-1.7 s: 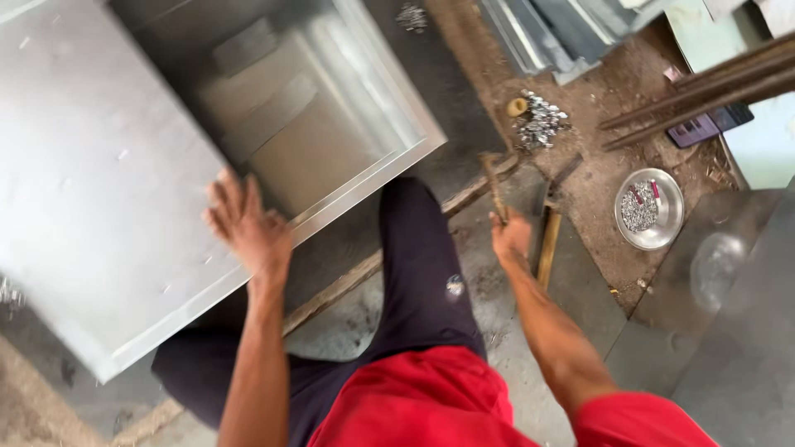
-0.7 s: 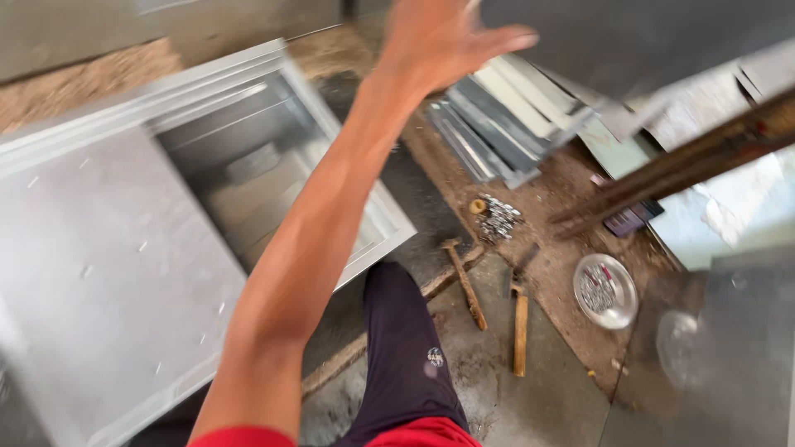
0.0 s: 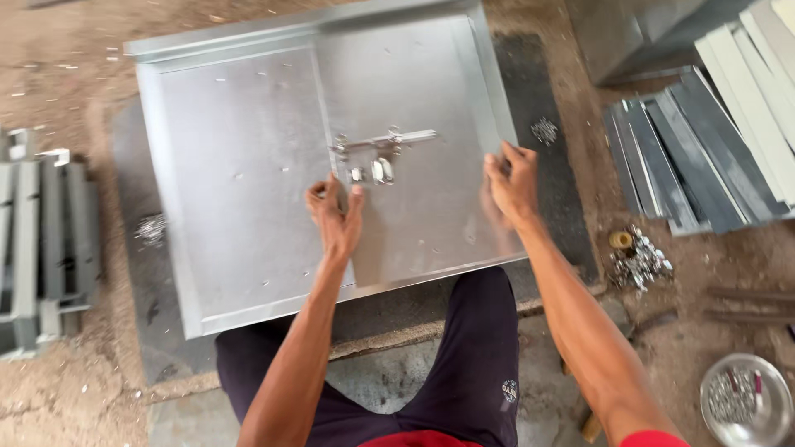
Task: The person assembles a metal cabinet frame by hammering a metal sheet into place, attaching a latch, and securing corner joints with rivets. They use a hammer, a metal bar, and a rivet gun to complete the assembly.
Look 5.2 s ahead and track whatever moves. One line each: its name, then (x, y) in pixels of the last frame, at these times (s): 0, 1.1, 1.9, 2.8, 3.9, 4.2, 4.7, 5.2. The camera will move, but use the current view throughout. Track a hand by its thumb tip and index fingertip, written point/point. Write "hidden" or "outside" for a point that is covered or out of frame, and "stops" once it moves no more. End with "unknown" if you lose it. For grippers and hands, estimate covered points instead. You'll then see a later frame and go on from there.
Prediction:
small hammer with thin wooden handle: hidden (572, 304) (548, 101) (527, 104) (534, 280) (534, 280) hidden hidden
metal door panel with sliding latch: (416, 149) (410, 164) (401, 166) (417, 146) (420, 166) stops
short dark flat metal bar: (652, 323) (652, 323) (652, 323) hidden (670, 328) (569, 297) (332, 222) (147, 123)
left hand: (365, 187)/(335, 167) (361, 189)/(334, 168) (489, 125)/(498, 109) (379, 153)/(343, 130) (491, 325)/(495, 313) (524, 309)/(514, 283) (336, 233)/(326, 220) (151, 119)/(147, 114)
right hand: (488, 164)/(503, 151) (551, 302)/(584, 306) (544, 90)/(535, 100) (505, 151)/(523, 139) (644, 335)/(651, 341) (617, 305)/(620, 306) (488, 244)/(493, 231) (270, 90)/(266, 79)

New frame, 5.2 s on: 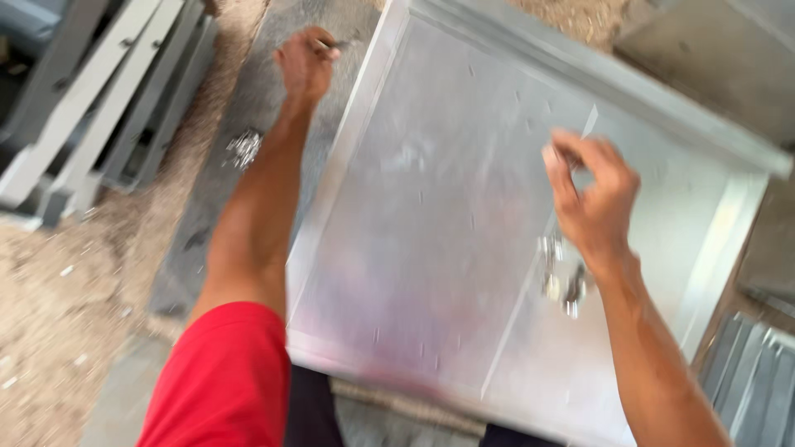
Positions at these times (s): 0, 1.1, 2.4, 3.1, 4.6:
metal door panel with sliding latch: (627, 279) (627, 279) (627, 279) (627, 279) (552, 293)
short dark flat metal bar: (335, 45) (367, 50) hidden hidden hidden
left hand: (340, 41)/(340, 34) (363, 78)/(376, 69) (548, 281)/(549, 245) (668, 307)/(693, 303) (519, 239)/(502, 248)
right hand: (548, 154)/(554, 141) (466, 85)/(486, 44) outside (778, 301)/(756, 299) outside

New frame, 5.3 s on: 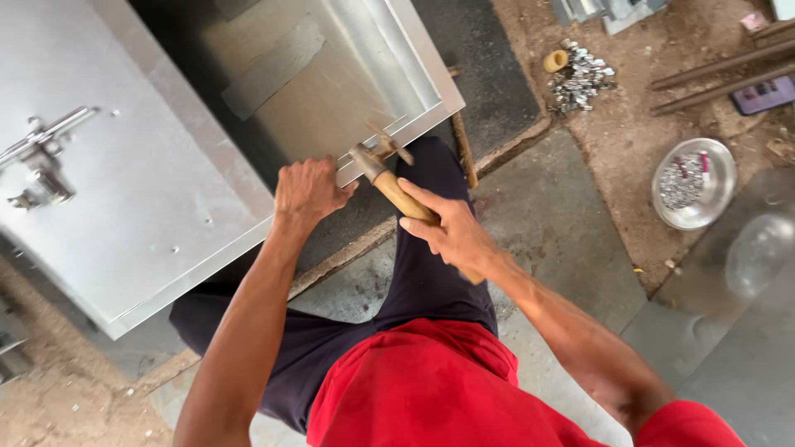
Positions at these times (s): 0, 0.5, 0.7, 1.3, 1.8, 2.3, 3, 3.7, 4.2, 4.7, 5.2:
claw hammer with thick yellow wooden handle: (407, 201) (519, 185) (513, 197) stops
metal door panel with sliding latch: (106, 137) (106, 137) (106, 137) (106, 137) (83, 128) (245, 32) (287, 33) (318, 64) (316, 77) (300, 36) (270, 14)
left hand: (359, 189)/(329, 177) (390, 168)/(357, 152) (401, 161)/(368, 151) (401, 160)/(375, 156) (102, 138)/(22, 166) (196, 88)/(167, 105) (237, 62)/(168, 59) (205, 76)/(201, 92) (222, 74)/(220, 105) (232, 78)/(206, 85) (216, 41)/(154, 25)
right hand: (432, 219)/(436, 174) (487, 179)/(492, 152) (399, 124)/(403, 120) (355, 111)/(394, 135) (282, 115)/(288, 92) (347, 49)/(357, 21) (409, 16)/(408, 8) (408, 25)/(405, 14) (408, 27)/(405, 14) (407, 30)/(412, 20) (461, 114)/(472, 99)

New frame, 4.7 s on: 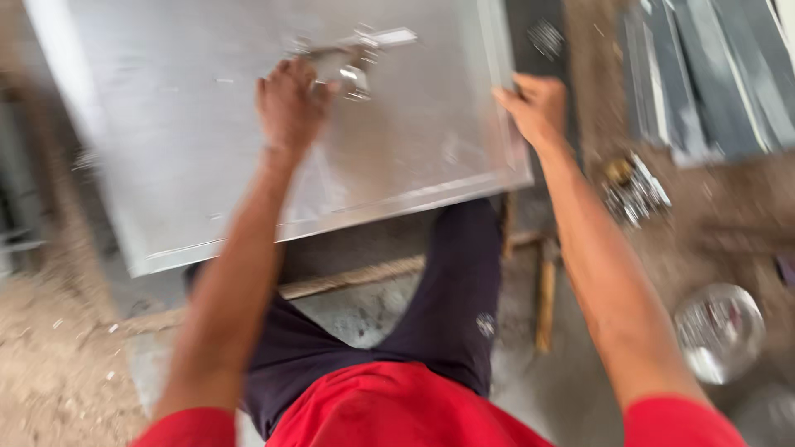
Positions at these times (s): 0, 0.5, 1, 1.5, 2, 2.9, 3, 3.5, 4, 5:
small hammer with thin wooden handle: (508, 223) (509, 215) (582, 11) outside outside outside outside hidden hidden (537, 284)
metal door panel with sliding latch: (404, 75) (388, 51) stops
short dark flat metal bar: hidden hidden hidden hidden hidden (25, 26) (25, 26) (50, 31) (31, 23) hidden
left hand: (332, 90)/(307, 88) (332, 57)/(288, 28) (473, 4)/outside (471, 11)/outside (419, 2)/outside outside outside (82, 20)/(93, 28) (78, 9)/(91, 17) (517, 266)/(517, 258)
right hand: (497, 99)/(504, 92) (516, 186)/(531, 176) (552, 87)/(546, 88) outside (492, 10)/(515, 5) outside/(516, 3) outside outside unknown

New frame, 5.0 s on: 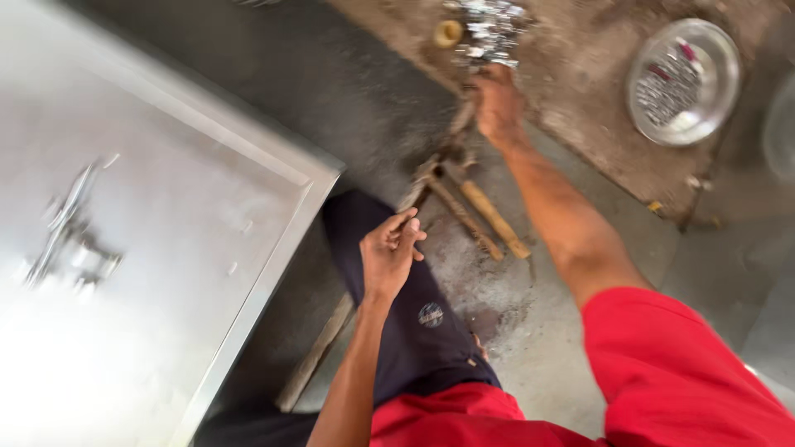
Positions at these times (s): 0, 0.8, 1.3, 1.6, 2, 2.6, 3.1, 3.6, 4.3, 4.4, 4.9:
pink marker pen: (687, 52) (680, 58) (476, 110) (515, 60) (454, 117) (117, 208) (103, 241) (6, 255) outside outside (13, 267)
small shiny latch bracket: hidden (417, 208) (406, 202) (397, 197) (387, 192) (118, 224) (135, 218) (137, 214) (147, 192) (146, 190) (154, 183)
small white marker cap: hidden hidden (460, 125) (440, 74) (432, 57) (432, 57) (432, 57) (432, 57) hidden hidden hidden
left hand: (412, 222)/(411, 211) (416, 184)/(414, 177) (462, 129)/(464, 129) (450, 88)/(428, 91) (367, 204)/(351, 193) (41, 290)/(23, 285) (50, 288)/(31, 288) (51, 289)/(33, 292) (60, 280)/(20, 277) (69, 284)/(12, 276) (85, 272)/(26, 268)
right hand: (485, 101)/(477, 84) (688, 56)/(691, 35) (489, 102)/(485, 102) (523, 66)/(520, 67) (427, 112)/(425, 104) (110, 237)/(93, 190) (92, 253)/(51, 234) (46, 261)/outside outside outside (10, 276)/(4, 274)

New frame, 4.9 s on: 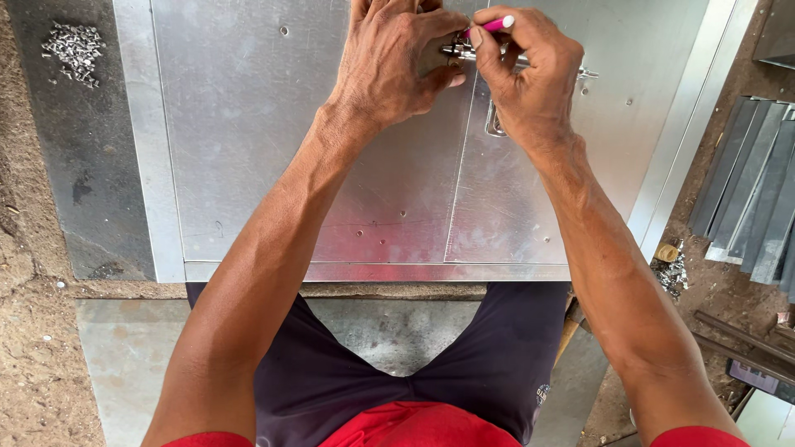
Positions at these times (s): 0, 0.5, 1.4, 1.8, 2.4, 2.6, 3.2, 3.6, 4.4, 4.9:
metal door panel with sliding latch: (578, 109) (578, 109) (580, 99) (665, 107) (369, 58) (406, 57) outside (138, 310) hidden hidden
plain metal door panel: (311, 106) (311, 106) (311, 106) (311, 106) (349, 98) (359, 96) outside (61, 414) hidden hidden
pink marker pen: (488, 27) (495, 60) (564, 41) (754, 9) (455, 181) (382, 223) (203, 325) (464, 302) (640, 298) (640, 298)
small shiny latch bracket: (456, 50) (459, 52) (339, 40) (440, 86) (574, 146) (574, 146) (574, 146) hidden hidden hidden
left hand: (460, 83)/(464, 25) (449, 82)/(463, 28) (358, 27)/(351, 17) (683, 129)/outside (219, 48)/outside (284, 77)/(231, 56) outside (230, 340)/(169, 339) (397, 246)/(389, 222) (697, 428)/(699, 392)
right hand: (477, 28)/(480, 21) (483, 52)/(483, 46) (563, 70)/(565, 45) (716, 37)/(741, 12) (497, 97)/(484, 94) (509, 98)/(488, 98) (218, 335)/(201, 314) (459, 336)/(461, 313) (665, 330)/(667, 327) outside

